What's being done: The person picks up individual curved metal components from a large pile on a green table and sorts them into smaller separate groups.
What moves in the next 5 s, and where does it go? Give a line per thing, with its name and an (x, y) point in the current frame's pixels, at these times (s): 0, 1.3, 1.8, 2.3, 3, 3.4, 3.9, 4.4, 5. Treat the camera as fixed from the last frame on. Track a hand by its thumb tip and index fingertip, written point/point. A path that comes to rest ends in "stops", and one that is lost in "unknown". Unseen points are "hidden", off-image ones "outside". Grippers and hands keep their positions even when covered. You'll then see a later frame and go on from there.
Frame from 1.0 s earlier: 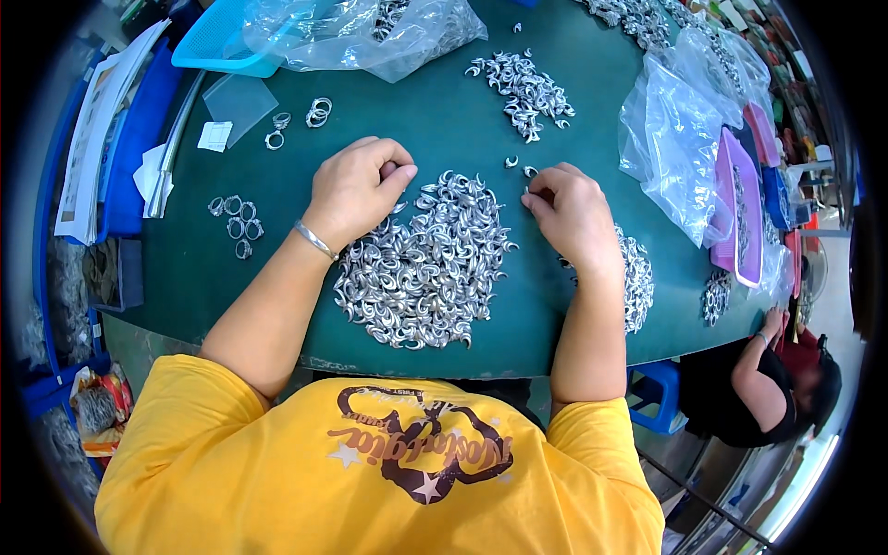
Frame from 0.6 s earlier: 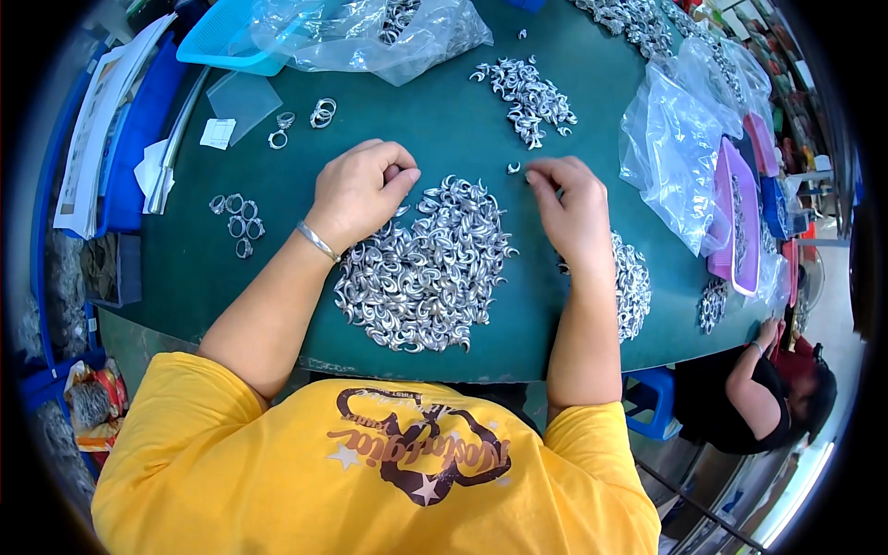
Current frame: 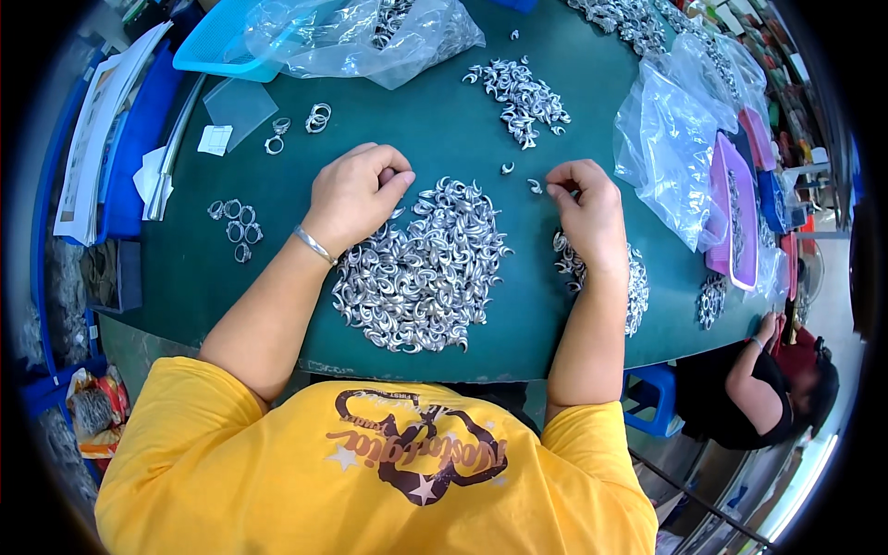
right hand: (550, 192)/(549, 180) (536, 188)/(532, 179) (530, 192)/(524, 180) (539, 194)/(537, 186) (527, 184)/(518, 174) (506, 178)/(510, 168) (516, 181)/(518, 177) (512, 197)/(522, 195) (550, 170)/(523, 149)

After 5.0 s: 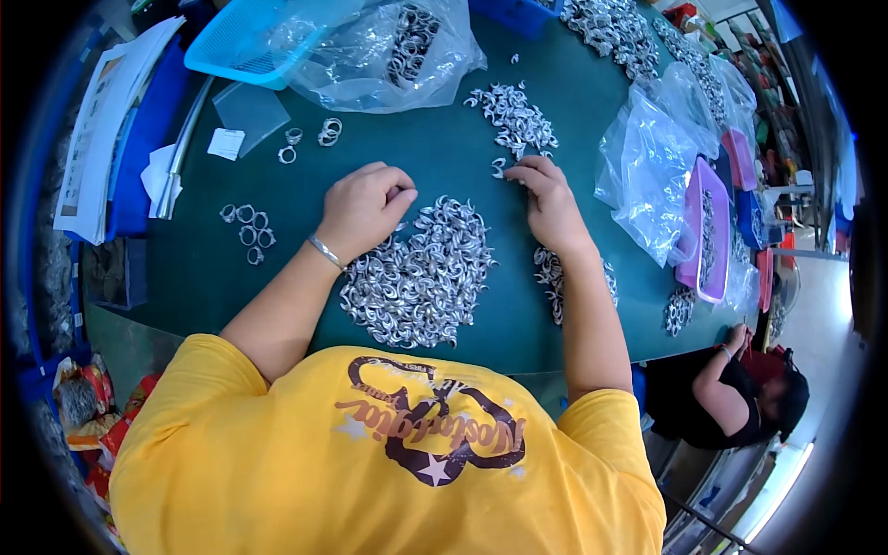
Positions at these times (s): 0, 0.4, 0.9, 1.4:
right hand: (538, 189)/(515, 169) (545, 163)/(545, 156) (544, 187)/(543, 177) (530, 186)/(529, 182)

